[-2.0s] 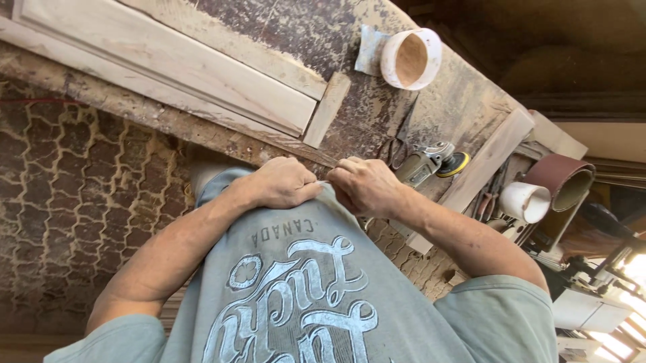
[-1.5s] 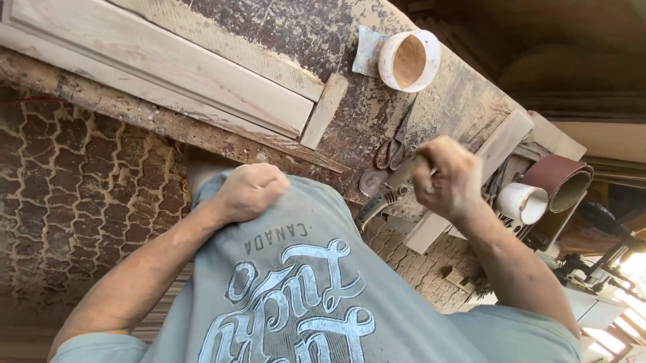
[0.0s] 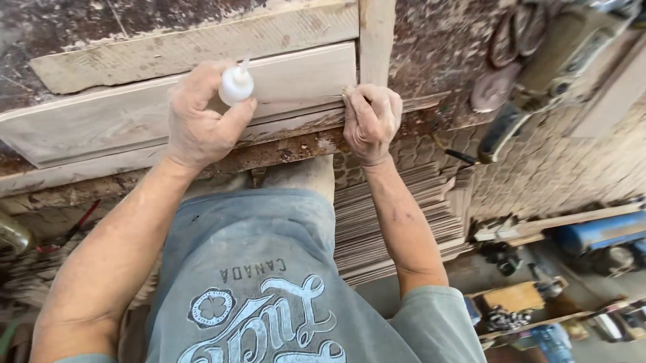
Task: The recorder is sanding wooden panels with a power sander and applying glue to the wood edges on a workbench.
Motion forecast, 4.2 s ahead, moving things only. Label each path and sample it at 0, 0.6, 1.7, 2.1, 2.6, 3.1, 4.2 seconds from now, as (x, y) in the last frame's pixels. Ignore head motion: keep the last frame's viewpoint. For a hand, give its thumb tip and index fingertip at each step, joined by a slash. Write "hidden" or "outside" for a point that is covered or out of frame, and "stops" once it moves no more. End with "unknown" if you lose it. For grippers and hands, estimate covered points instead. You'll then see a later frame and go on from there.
small white glue bottle: (236, 86) (239, 68) (251, 70) (327, 133) (334, 131) (331, 130) (313, 130)
left hand: (248, 99)/(246, 78) (254, 87)/(244, 53) (268, 91)/(257, 76) (333, 147)/(322, 142) (337, 143)/(317, 147) (333, 142)/(311, 150) (317, 141)/(296, 148)
right hand: (345, 89)/(348, 88) (299, 134)/(349, 90) (254, 154)/(275, 116) (440, 90)/(469, 76) (433, 90)/(465, 77) stops

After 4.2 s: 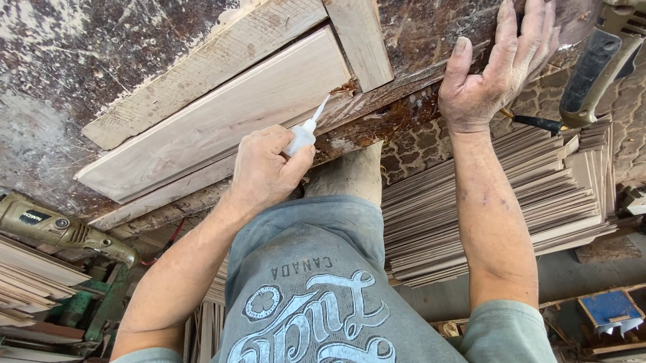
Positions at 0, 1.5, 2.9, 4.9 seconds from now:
small white glue bottle: (300, 138) (220, 141) (210, 129) (210, 131)
round sandpaper disc: (570, 20) (570, 20) (553, 39) (382, 122)
left hand: (306, 149)/(288, 161) (232, 147)/(224, 138) (223, 142)/(212, 122) (235, 140)/(181, 139)

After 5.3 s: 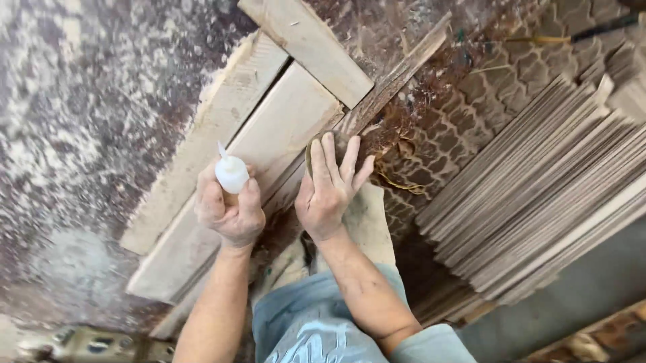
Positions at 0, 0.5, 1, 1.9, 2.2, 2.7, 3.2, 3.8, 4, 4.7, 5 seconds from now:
small white glue bottle: (231, 173) (236, 174) (242, 179) (282, 177) (286, 172) (286, 173) (288, 171) (282, 174) (277, 177) (251, 183) (234, 189)
round sandpaper disc: (317, 154) (314, 138) (349, 119) (416, 82) (420, 78) (421, 87) (418, 86) (418, 86) (418, 85) (417, 68) (395, 51)
left hand: (255, 177)/(246, 177) (261, 181)/(253, 175) (263, 186)/(240, 174) (287, 189)/(273, 201) (291, 185)/(277, 194) (291, 186)/(274, 203) (294, 185)/(276, 200) (288, 186)/(272, 201) (283, 189)/(267, 204) (259, 196)/(252, 183) (248, 198)/(237, 188)
right hand: (309, 161)/(313, 140) (314, 134)/(318, 109) (280, 135)/(285, 117) (410, 80)/(411, 65) (409, 80)/(412, 60) (408, 81)/(409, 63) (407, 82)/(409, 62) (405, 83)/(408, 62) (406, 82)/(408, 63) (411, 68)/(414, 43) outside

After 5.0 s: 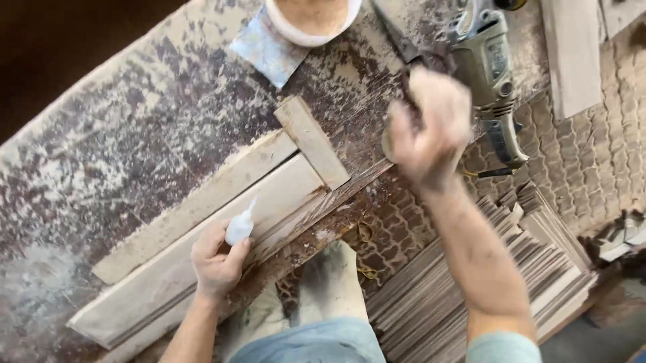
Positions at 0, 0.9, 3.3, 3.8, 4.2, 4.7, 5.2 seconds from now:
small white glue bottle: (239, 228) (129, 209) (164, 217) (237, 213) (265, 185) (196, 214) outside
round sandpaper disc: (390, 144) (390, 144) (263, 211) (349, 152) (395, 132) (379, 138) (365, 143)
left hand: (251, 238)/(241, 227) (243, 237)/(232, 245) (244, 242)/(233, 248) (263, 238)/(255, 244) (297, 230)/(289, 234) (285, 243)/(276, 252) (263, 303)/(260, 279)
right hand: (384, 100)/(398, 80) (319, 188)/(323, 189) (303, 207)/(306, 208) (375, 170)/(359, 152) (404, 140)/(406, 120) (406, 139)/(402, 120) (408, 123)/(406, 98)

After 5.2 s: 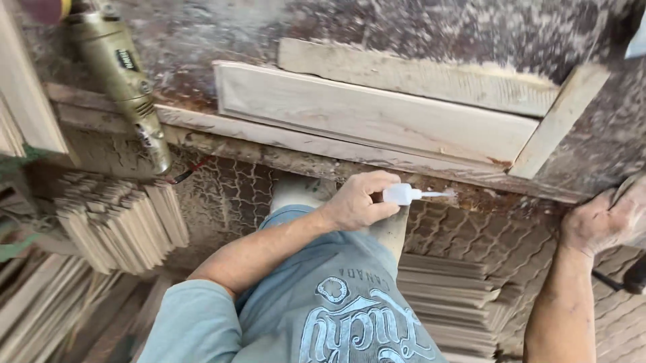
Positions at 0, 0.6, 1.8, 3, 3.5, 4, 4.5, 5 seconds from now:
small white glue bottle: (400, 194) (309, 171) (315, 184) (527, 225) stops
round sandpaper disc: (624, 188) (540, 256) stops
olive power sander with yellow pad: (116, 73) (116, 73) (116, 73) (155, 163) (207, 231) (261, 188) (374, 196) (411, 201)
left hand: (392, 208)/(400, 187) (331, 182)/(327, 175) (329, 196)/(324, 196) (185, 182)/(201, 147) (237, 224)/(223, 215) (296, 205)/(260, 178) (369, 221)/(349, 202) (393, 226)/(373, 201)
right hand: (602, 191)/outside (340, 197)/(353, 168) (334, 200)/(346, 175) (280, 252)/(283, 215) (289, 270)/(297, 247) (321, 265)/(320, 226) (429, 113)/(444, 107) (427, 114)/(443, 107)

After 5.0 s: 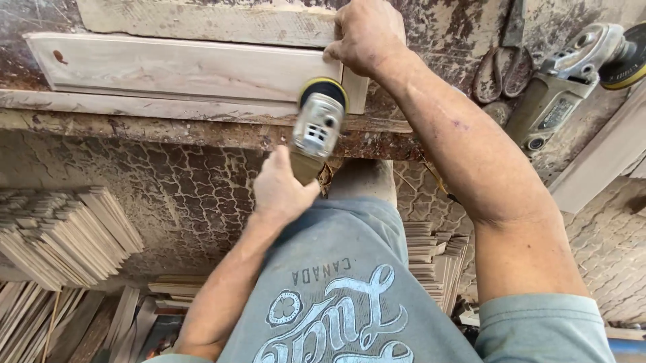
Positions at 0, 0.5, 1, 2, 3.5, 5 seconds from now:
olive power sander with yellow pad: (313, 144) (301, 141) (239, 136) (76, 122) (102, 222) (133, 183)
pale wooden panel: (192, 69) (192, 69) (192, 69) (192, 69) (198, 61) (148, 44)
left hand: (309, 178)/(287, 154) (302, 178)/(278, 155) (247, 178)/(225, 155) (117, 149)/(81, 127) (125, 226)/(102, 216) (151, 196)/(131, 189)
right hand: (328, 53)/(342, 45) (341, 58)/(362, 51) (360, 51)/(377, 43) (385, 51)/(406, 41) (218, 64)/(232, 43) (152, 39)/outside

